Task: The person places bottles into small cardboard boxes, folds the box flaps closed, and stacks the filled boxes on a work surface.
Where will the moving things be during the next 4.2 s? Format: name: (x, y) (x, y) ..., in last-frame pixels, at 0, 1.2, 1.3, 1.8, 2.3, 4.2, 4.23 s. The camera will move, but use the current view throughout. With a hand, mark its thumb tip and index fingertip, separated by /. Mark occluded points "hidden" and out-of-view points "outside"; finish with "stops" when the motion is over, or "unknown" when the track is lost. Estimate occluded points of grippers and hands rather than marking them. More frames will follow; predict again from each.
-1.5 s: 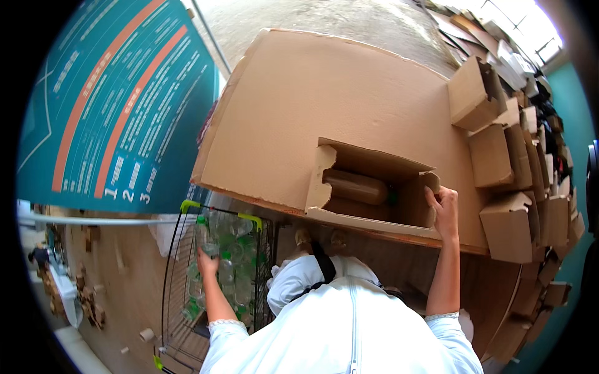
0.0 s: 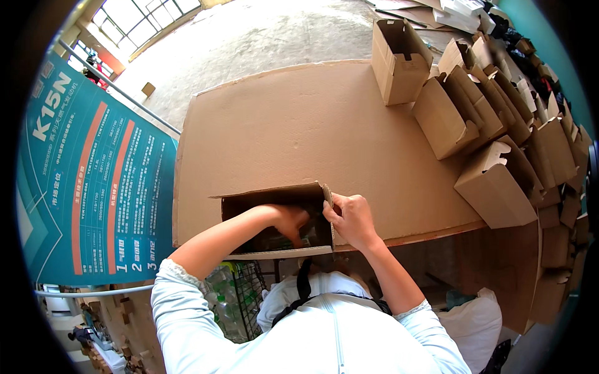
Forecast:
brown cardboard box: (277, 221) (284, 222) (283, 219) (265, 226) (272, 228) (246, 185) (244, 184)
clear bottle with green cap: (284, 237) (307, 233) (309, 233) (275, 246) (275, 246) hidden hidden
left hand: (296, 250)/(292, 233) (317, 241)/(316, 235) (306, 243)/(312, 231) (234, 271)/(207, 231) (245, 265)/(243, 260) (253, 238)/(235, 201) (251, 233)/(232, 198)
right hand: (324, 204)/(325, 204) (328, 201)/(332, 208) (328, 199)/(334, 206) (342, 253)/(329, 212) (315, 254)/(308, 229) (268, 163)/(270, 151) (266, 163)/(267, 147)

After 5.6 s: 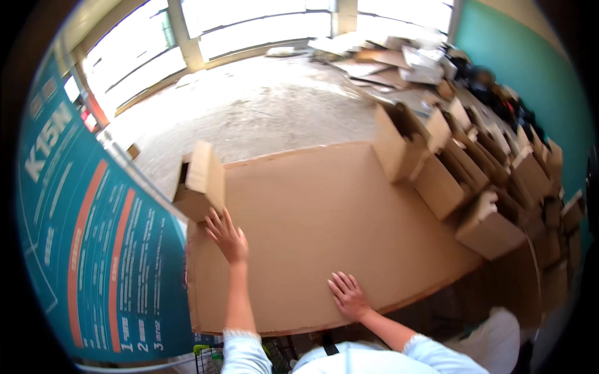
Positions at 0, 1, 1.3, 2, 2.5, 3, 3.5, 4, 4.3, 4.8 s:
narrow cardboard box: (442, 184) (431, 189) (362, 254) (301, 317) (305, 316) (321, 314) (325, 313) (317, 317) (317, 316) (305, 306)
clear bottle with green cap: hidden hidden hidden outside outside (325, 307) (327, 316) hidden hidden hidden
left hand: (240, 233)/(227, 211) (320, 322)/(315, 314) (278, 367)/(271, 362) outside outside (321, 327)/(312, 300) (330, 331)/(303, 310) (295, 329)/(265, 313) (315, 339)/(302, 311) (303, 331)/(296, 307)
right hand: (334, 296)/(330, 281) (430, 203)/(431, 195) (389, 261)/(390, 259) (342, 319)/(336, 315) (353, 313)/(344, 315) (358, 317)/(357, 316) (376, 318)/(373, 296) (345, 297)/(342, 272) (347, 325)/(327, 295) (333, 298)/(303, 284)

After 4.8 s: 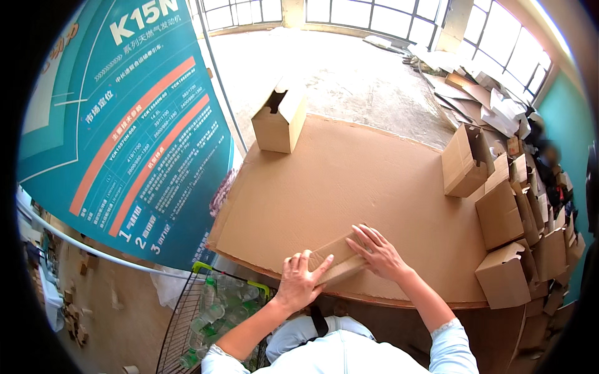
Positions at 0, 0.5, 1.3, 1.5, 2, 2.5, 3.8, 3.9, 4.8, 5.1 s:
narrow cardboard box: (336, 261) (274, 198) (258, 161) (264, 160) (258, 162) stops
wide cardboard box: (466, 161) (466, 161) (466, 161) (466, 161) (460, 160) (424, 179) (358, 247) (359, 248) (363, 260) (366, 259)
clear bottle with green cap: hidden hidden hidden hidden hidden hidden (207, 295) (208, 293) (350, 263) (351, 255)
left hand: (321, 284)/(331, 257) (268, 222)/(258, 199) (251, 173)/(239, 154) (255, 183)/(242, 159) (240, 303)/(226, 291) (224, 333)/(217, 329) (226, 309)/(216, 301) (210, 309)/(205, 304) (326, 277)/(331, 256) (338, 254)/(339, 249)
right hand: (361, 267)/(347, 239) (273, 236)/(282, 223) (415, 260)/(423, 249) (447, 203)/(459, 192) (448, 161)/(456, 158) (439, 202)/(439, 203) (401, 289)/(397, 287) (403, 290)/(400, 288) (393, 298)/(394, 296) (392, 298)/(393, 296)

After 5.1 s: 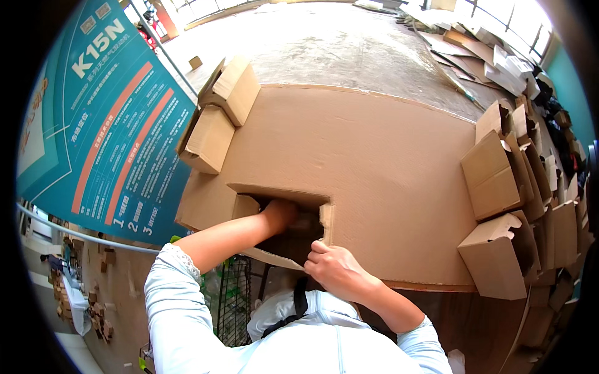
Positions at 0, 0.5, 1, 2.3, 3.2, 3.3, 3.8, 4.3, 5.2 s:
wide cardboard box: (283, 226) (291, 221) (297, 220) (288, 226) (285, 228) (286, 226) (280, 226) (280, 227) (278, 180)
clear bottle with green cap: hidden hidden (221, 288) (286, 204) (289, 248) (285, 248) hidden hidden hidden
left hand: (284, 222)/(286, 216) (196, 213)/(200, 197) (223, 304)/(215, 291) (280, 237)/(283, 192) (280, 246)/(291, 235) (277, 238)/(289, 218) (241, 235)/(233, 217) (258, 240)/(259, 199) (274, 222)/(262, 174)
right hand: (314, 272)/(316, 271) (328, 261)/(329, 260) (334, 262)/(334, 255) (324, 271)/(322, 267) (313, 272)/(316, 267) (315, 273)/(317, 257) (317, 257)/(325, 237) (313, 243)/(320, 213) (326, 177)/(303, 148)

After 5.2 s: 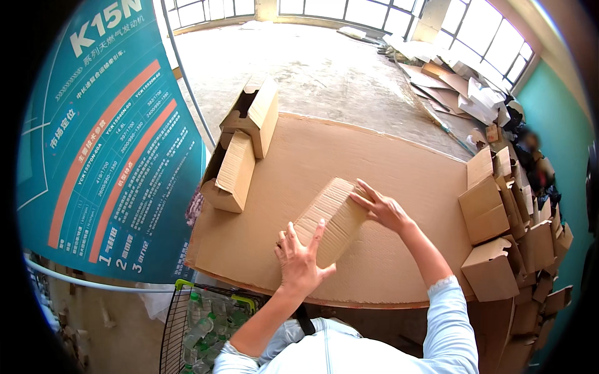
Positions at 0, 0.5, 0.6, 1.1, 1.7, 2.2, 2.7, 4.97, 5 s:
wide cardboard box: (328, 224) (318, 169) (315, 159) (305, 126) (299, 130) (294, 124) (288, 124) stops
cardboard box with notched flaps: (492, 269) (492, 269) (492, 269) (492, 269) (492, 269) (492, 269) (492, 269) (346, 258) (346, 260)
left hand: (329, 267)/(322, 222) (319, 190)/(297, 159) (314, 176)/(290, 148) (302, 133)/(275, 115) (281, 196)/(262, 179) (287, 219)/(273, 202) (282, 217)/(269, 199) (248, 347)/(231, 337) (248, 346)/(230, 336)
right hand: (364, 220)/(350, 194) (347, 201)/(356, 172) (355, 223)/(364, 196) (372, 255)/(377, 237) (346, 207)/(364, 185) (301, 166)/(315, 135) (289, 229)/(287, 210) (378, 291)/(376, 279) (378, 291)/(376, 280)

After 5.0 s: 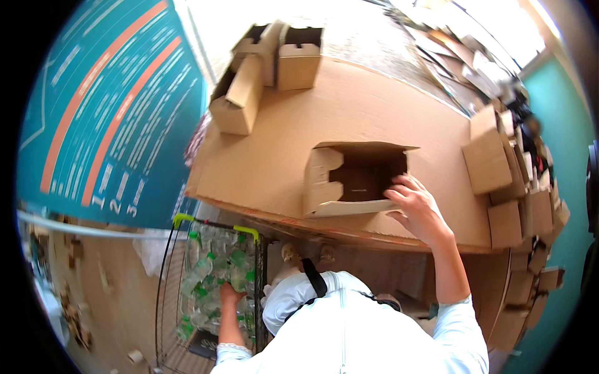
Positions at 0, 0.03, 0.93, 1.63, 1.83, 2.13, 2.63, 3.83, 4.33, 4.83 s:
cardboard box with notched flaps: (358, 179) (357, 181) (368, 187) (364, 187) (366, 180) (355, 180) (358, 181) (367, 180) stops
clear bottle with green cap: (237, 278) (238, 276) (372, 156) (350, 182) (355, 182) stops
clear bottle with green cap: hidden hidden hidden hidden hidden hidden (236, 261) (333, 146) (358, 190) (360, 192)
left hand: (247, 293)/(229, 282) (247, 292)/(228, 282) (384, 197)/(375, 142) (351, 184)/(347, 184) (364, 178)/(362, 171) (200, 237)/(199, 239) (250, 274)/(237, 267) (263, 149)/(246, 140) (348, 186)/(335, 179) (349, 182)/(348, 171)
right hand: (392, 212)/(391, 198) (392, 213)/(391, 199) (394, 224)/(399, 218) (387, 227)/(393, 224) (392, 221)/(400, 219) (392, 219)/(400, 216) (395, 219)/(405, 216) (390, 216)/(397, 213) (383, 217)/(389, 215) (387, 215)/(393, 207)

